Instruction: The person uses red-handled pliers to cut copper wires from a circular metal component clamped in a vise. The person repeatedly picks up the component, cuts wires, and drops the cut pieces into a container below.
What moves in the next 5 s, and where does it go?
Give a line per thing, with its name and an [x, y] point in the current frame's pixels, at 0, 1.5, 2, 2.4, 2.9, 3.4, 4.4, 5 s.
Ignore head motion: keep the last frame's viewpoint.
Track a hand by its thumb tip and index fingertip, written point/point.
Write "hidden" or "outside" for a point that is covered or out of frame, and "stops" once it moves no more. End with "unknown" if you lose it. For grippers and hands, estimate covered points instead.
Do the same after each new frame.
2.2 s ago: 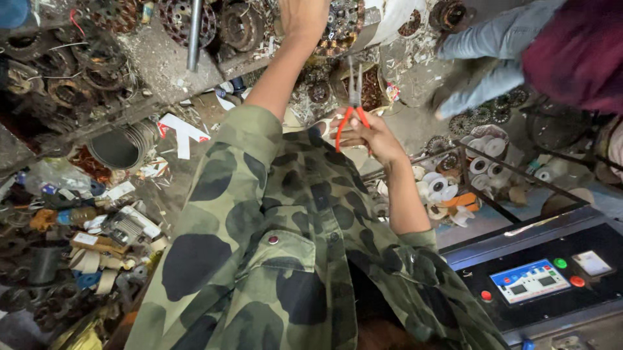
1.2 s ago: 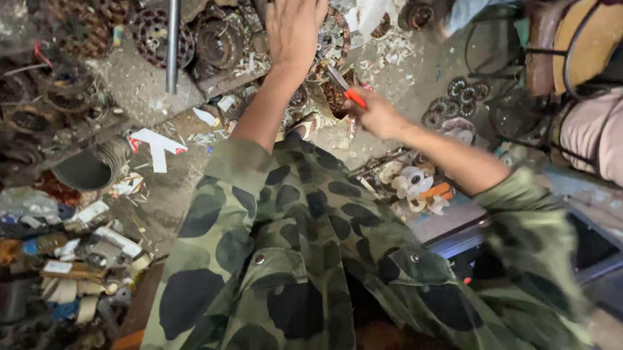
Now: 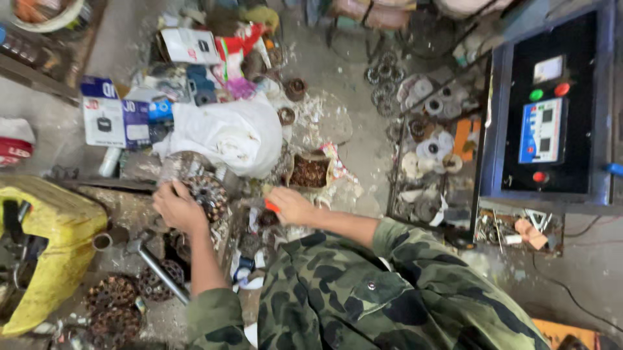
red-handled needle-nose pliers: [270, 204] [307, 189] [243, 212] [241, 210] [256, 206] [258, 208] [250, 200] [255, 203]
left hand: [175, 181]/[171, 186] [157, 192]/[154, 196] [162, 182]/[158, 185] [165, 180]/[162, 183] [176, 180]/[169, 180] [181, 176]/[179, 184] [179, 174]/[176, 181] [198, 166]/[192, 175]
right hand: [278, 208]/[267, 194] [307, 196]/[301, 193] [249, 218]/[248, 212] [253, 217]/[253, 209] [268, 210]/[265, 205] [275, 214]/[266, 203] [269, 208]/[262, 197] [270, 208]/[264, 199]

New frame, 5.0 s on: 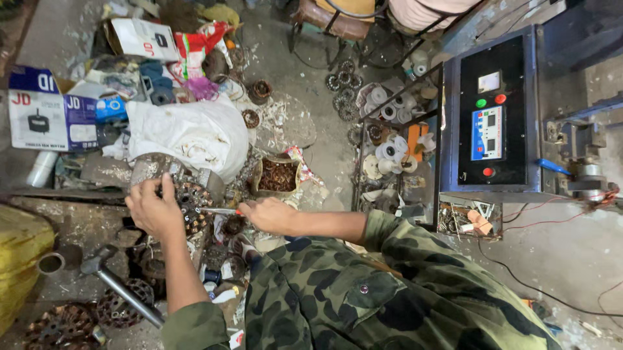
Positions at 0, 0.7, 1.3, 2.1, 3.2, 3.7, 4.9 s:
red-handled needle-nose pliers: [236, 212] [239, 215] [239, 220] [230, 218] [232, 239] [213, 245] [233, 193]
left hand: [168, 177]/[162, 188] [173, 178]/[167, 189] [167, 191]/[160, 197] [149, 192]/[145, 202] [147, 195]/[146, 207] [149, 194]/[145, 205] [148, 183]/[146, 187]
right hand: [252, 216]/[245, 206] [253, 220]/[246, 210] [245, 225]/[243, 218] [235, 221]/[237, 223] [237, 242]/[237, 250] [216, 246]/[225, 254] [238, 193]/[228, 188]

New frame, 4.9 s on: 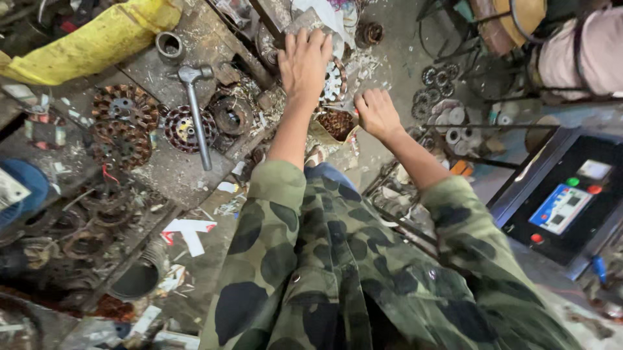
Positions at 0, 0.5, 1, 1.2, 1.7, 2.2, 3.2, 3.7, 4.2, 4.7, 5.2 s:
red-handled needle-nose pliers: [356, 111] [337, 114] [373, 147] [383, 164] [382, 172] [389, 173] [401, 164] [388, 145] [382, 129] [396, 132] [383, 139]
left hand: [328, 40]/[317, 42] [322, 48]/[309, 52] [336, 51]/[321, 58] [330, 42]/[315, 48] [312, 45]/[298, 59] [315, 46]/[303, 60] [349, 38]/[333, 44] [351, 44]/[341, 52] [372, 47]/[365, 47] [391, 48]/[377, 55] [392, 49]/[377, 58]
right hand: [360, 114]/[357, 104] [340, 115]/[340, 107] [373, 159]/[375, 149] [383, 170]/[384, 167] [381, 176]/[383, 172] [386, 177]/[386, 178] [399, 164]/[394, 162] [389, 152]/[387, 150] [387, 145]/[388, 142] [397, 143]/[400, 136] [387, 149]/[391, 141]

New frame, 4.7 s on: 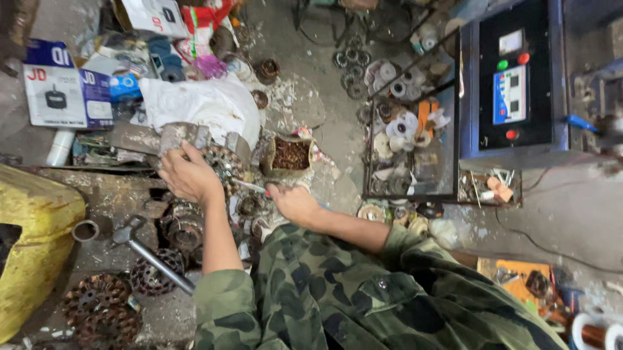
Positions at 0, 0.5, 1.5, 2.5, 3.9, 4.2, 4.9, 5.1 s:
red-handled needle-nose pliers: [265, 192] [265, 202] [252, 206] [349, 196] [257, 223] [255, 218] [249, 186] [251, 186]
left hand: [187, 144]/[187, 156] [191, 143]/[190, 156] [183, 154]/[181, 161] [166, 168]/[160, 173] [185, 166]/[178, 173] unknown
right hand: [275, 199]/[272, 190] [276, 205]/[274, 195] [255, 210]/[255, 216] [338, 200]/[337, 196] [259, 230]/[263, 225] [261, 225]/[264, 217] [262, 197]/[259, 186] [265, 189]/[263, 180]

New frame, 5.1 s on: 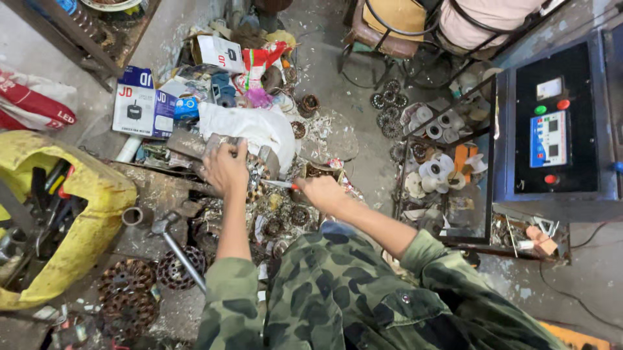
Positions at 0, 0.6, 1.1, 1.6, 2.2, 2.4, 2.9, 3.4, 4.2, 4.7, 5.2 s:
red-handled needle-nose pliers: [291, 186] [294, 176] [292, 176] [295, 189] [295, 191] [303, 193] [303, 184] [298, 187] [298, 194] [307, 207] [291, 210]
left hand: [241, 138]/[233, 148] [241, 140]/[235, 156] [247, 142]/[237, 150] [244, 156]/[230, 161] [244, 156]/[234, 164] [255, 148]/[244, 157] [255, 147]/[243, 154] [242, 154]/[233, 160] [250, 150]/[238, 161] stops
right hand: [304, 190]/[302, 182] [309, 180]/[306, 175] [306, 179]/[305, 176] [309, 189]/[305, 185] [309, 195]/[302, 189] [317, 199]/[312, 189] [311, 190]/[307, 179] [308, 203]/[297, 185] [301, 199]/[296, 189] [312, 215]/[302, 211] [304, 211]/[278, 216]

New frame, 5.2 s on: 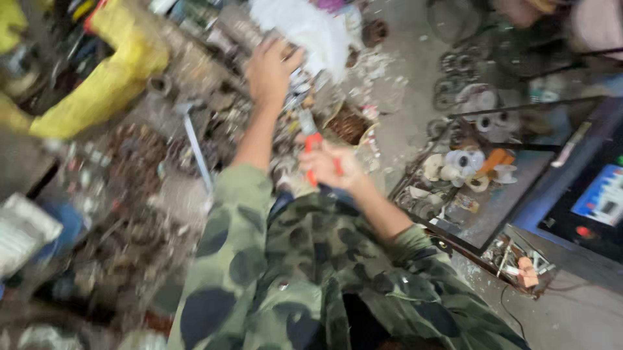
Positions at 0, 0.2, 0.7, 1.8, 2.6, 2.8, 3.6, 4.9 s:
red-handled needle-nose pliers: [313, 140] [316, 136] [345, 119] [398, 186] [398, 163] [409, 162] [423, 174] [384, 139]
left hand: [298, 55]/[282, 57] [311, 50]/[295, 53] [322, 54]/[307, 55] [307, 48]/[294, 49] [284, 56]/[272, 66] [275, 59]/[268, 64] [308, 23]/[292, 31] [298, 36]/[284, 47]
right hand: [327, 148]/[297, 141] [318, 148]/[309, 144] [357, 133]/[351, 112] [398, 186]/[399, 183] [396, 170]/[399, 165] [404, 163]/[406, 159] [414, 170]/[414, 168] [386, 145]/[380, 142]

